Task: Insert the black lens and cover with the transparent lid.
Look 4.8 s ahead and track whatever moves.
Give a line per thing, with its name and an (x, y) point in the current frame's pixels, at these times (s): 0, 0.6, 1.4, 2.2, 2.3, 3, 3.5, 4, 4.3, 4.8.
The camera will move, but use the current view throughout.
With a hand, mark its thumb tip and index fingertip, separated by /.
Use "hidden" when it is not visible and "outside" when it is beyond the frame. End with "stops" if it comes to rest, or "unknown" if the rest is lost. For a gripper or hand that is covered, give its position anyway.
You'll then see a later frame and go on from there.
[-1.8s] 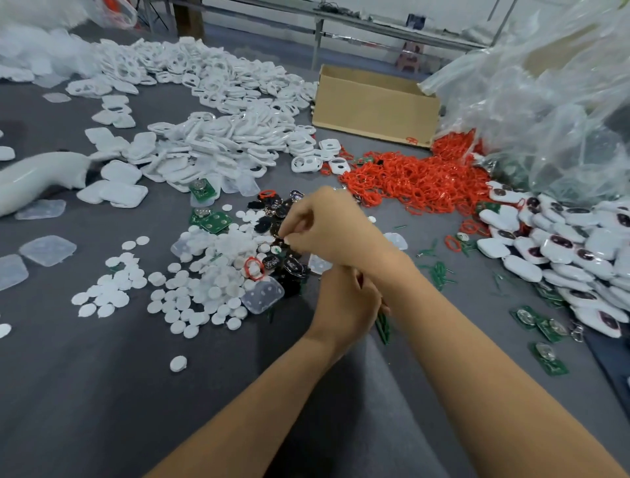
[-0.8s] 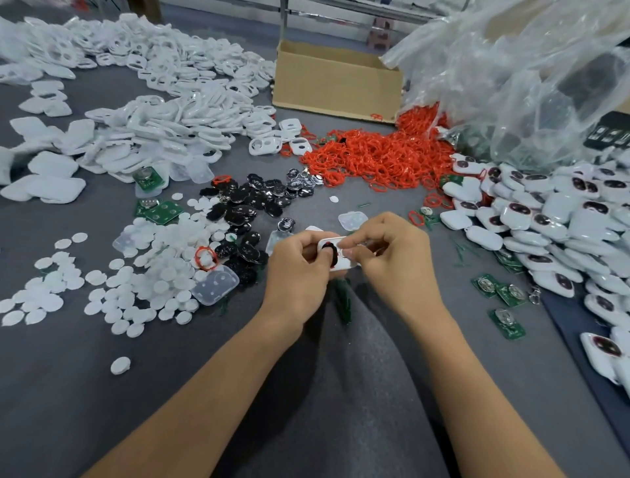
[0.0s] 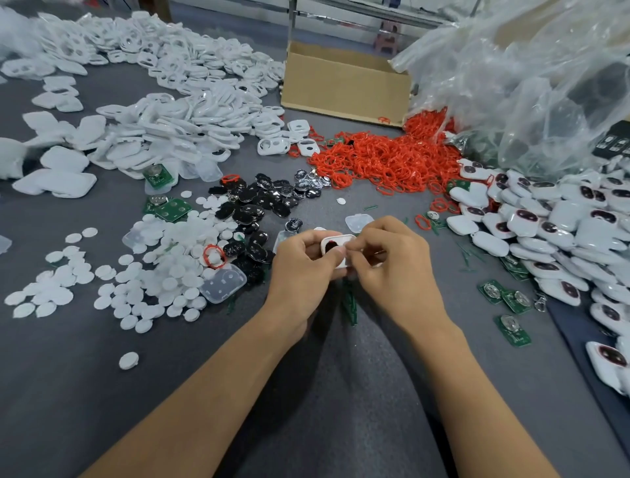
white plastic front shell: (339, 248) (334, 253) (320, 247) (334, 247) (341, 248) (348, 253) (343, 250) (340, 247) (334, 245) (335, 245)
black oval lens: (332, 246) (325, 250) (310, 244) (324, 249) (330, 251) hidden hidden hidden hidden hidden
transparent plastic lid: (369, 260) (369, 260) (369, 260) (374, 220) (366, 222) (348, 251) (342, 248) (339, 247) (332, 245) (333, 244)
left hand: (338, 251)/(343, 239) (336, 253)/(344, 239) (320, 252)/(327, 233) (348, 262)/(328, 229) (352, 266)/(335, 232) (360, 275)/(345, 238) (346, 252)/(341, 233) (340, 243)/(346, 239) (330, 244)/(339, 237) (341, 247)/(342, 237)
right hand: (354, 252)/(350, 251) (348, 252)/(347, 228) (395, 229)/(386, 218) (390, 225)/(392, 222) (383, 225)/(384, 221) (357, 241)/(357, 239) (362, 244)/(353, 226) (355, 243)/(355, 234) (413, 242)/(395, 231) (480, 295)/(488, 276)

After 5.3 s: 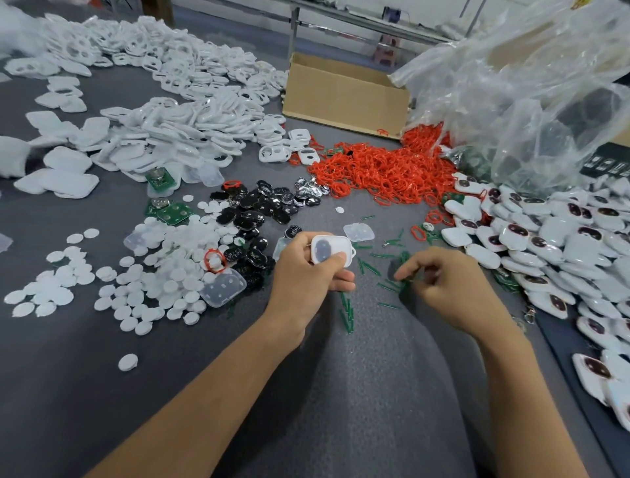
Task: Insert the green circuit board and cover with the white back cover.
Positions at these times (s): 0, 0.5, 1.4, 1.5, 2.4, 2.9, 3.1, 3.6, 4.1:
white plastic front shell: (333, 250) (331, 249) (344, 254) (347, 255) (349, 261) stops
transparent plastic lid: (332, 250) (331, 249) (343, 254) (346, 255) hidden hidden hidden hidden hidden
green circuit board: (407, 280) (410, 279) (403, 260) (390, 246) (356, 260) stops
left hand: (340, 256)/(339, 242) (343, 263)/(338, 243) (352, 273)/(346, 243) (358, 275)/(349, 245) (360, 291)/(359, 253) (355, 271)/(365, 253) (347, 262)/(363, 254) stops
right hand: (422, 285)/(394, 279) (415, 288)/(411, 275) (407, 266)/(407, 254) (393, 257)/(390, 239) (362, 271)/(360, 253) (367, 275)/(363, 255) (362, 274)/(358, 253) (369, 269)/(361, 253) (367, 270)/(359, 256)

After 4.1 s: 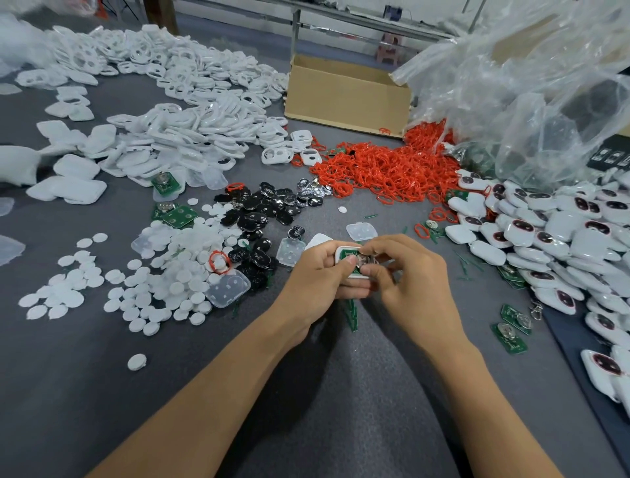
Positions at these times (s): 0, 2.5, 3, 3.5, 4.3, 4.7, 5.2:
white plastic front shell: (350, 261) hidden hidden (355, 264) (348, 256) (337, 249) (348, 259)
green circuit board: (353, 260) hidden hidden (357, 263) (349, 256) (338, 248) (349, 258)
white back cover: (77, 167) hidden hidden (334, 181) (384, 240) (369, 247) (379, 234)

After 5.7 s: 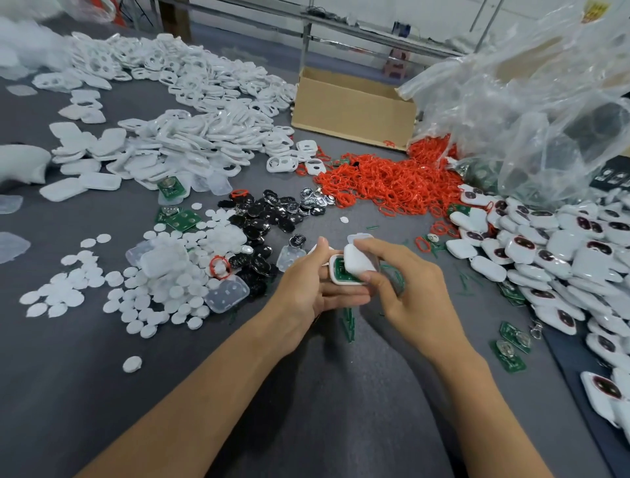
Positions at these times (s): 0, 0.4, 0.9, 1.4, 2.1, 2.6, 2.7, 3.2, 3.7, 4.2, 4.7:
white back cover: (358, 261) (383, 253) (389, 276) (385, 275) (387, 278) (384, 253) (364, 258) (352, 274) (349, 276) (351, 271) (352, 277)
left hand: (325, 238)/(359, 260) (331, 252)/(356, 259) (333, 256)/(360, 259) (335, 256)/(361, 263) (340, 263)/(357, 262) (334, 249)/(358, 260) (328, 241)/(358, 258) (340, 259)/(360, 272) (336, 257)/(353, 270) (343, 261)/(365, 255) (345, 266)/(368, 262)
right hand: (365, 272)/(356, 241) (386, 267)/(383, 243) (356, 272)/(356, 262) (358, 272)/(358, 265) (388, 272)/(388, 246) (386, 269)/(382, 242) (368, 273)/(363, 243) (358, 288)/(345, 258) (344, 291)/(341, 258) (357, 270)/(353, 257) (357, 275)/(355, 265)

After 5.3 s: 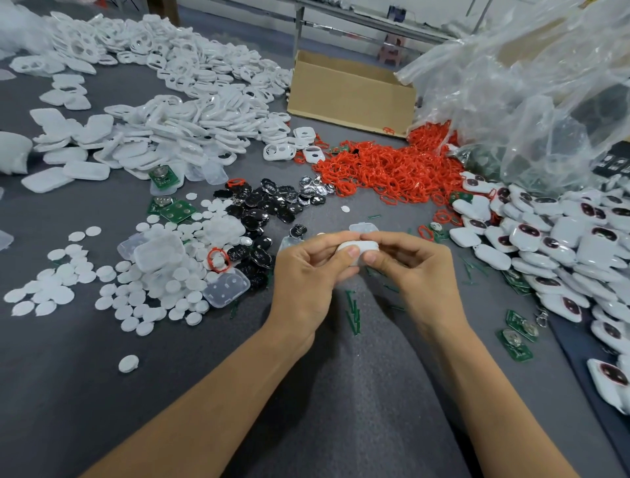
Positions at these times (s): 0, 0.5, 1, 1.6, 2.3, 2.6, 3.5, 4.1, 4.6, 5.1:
black oval lens: hidden hidden hidden (343, 239) (361, 252) (362, 253) (353, 247) stops
left hand: (357, 250)/(363, 234) (356, 245)/(363, 231) (351, 255)/(356, 248) (343, 245)/(344, 220) (354, 259)/(365, 236) (356, 260)/(368, 239) (312, 216)/(335, 222) (332, 243)/(343, 236) (307, 228)/(326, 230) (306, 223)/(324, 229)
right hand: (362, 258)/(364, 236) (367, 250)/(366, 244) (360, 258)/(363, 249) (357, 260)/(361, 244) (362, 269)/(351, 238) (365, 270)/(353, 237) (347, 260)/(359, 232) (347, 261)/(355, 231) (343, 266)/(346, 239) (349, 269)/(353, 241)

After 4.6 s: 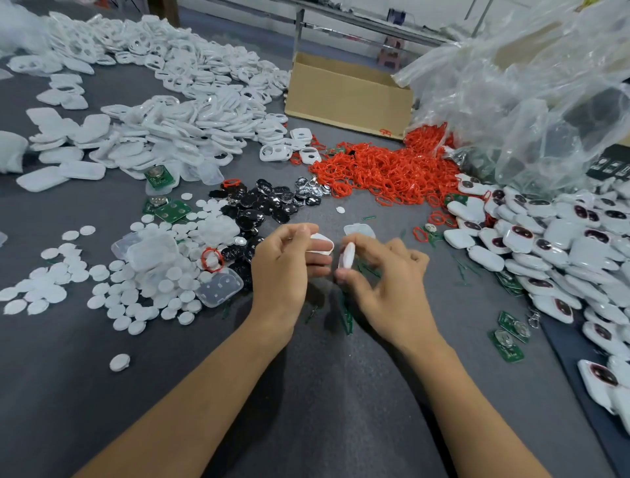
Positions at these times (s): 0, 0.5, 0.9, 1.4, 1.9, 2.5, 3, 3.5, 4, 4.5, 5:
white plastic front shell: (348, 256) (354, 257) (352, 246) (357, 253) (348, 235) (351, 241) (352, 247) (350, 249) (350, 249) (345, 248) (352, 245)
left hand: (301, 229)/(320, 231) (300, 224)/(318, 230) (325, 247)/(341, 233) (334, 250)/(349, 234) (353, 241)/(354, 217) (359, 254)/(361, 222) (330, 211)/(335, 206) (306, 202)/(329, 208) (306, 205)/(329, 210) (328, 248)/(348, 222) (337, 246)/(350, 224)
right hand: (336, 266)/(340, 240) (343, 269)/(346, 242) (355, 257)/(355, 231) (361, 262)/(362, 241) (341, 264)/(346, 231) (341, 268)/(339, 237) (328, 269)/(339, 236) (323, 274)/(332, 240) (323, 271)/(340, 241) (344, 261)/(335, 249) (354, 256)/(348, 243)

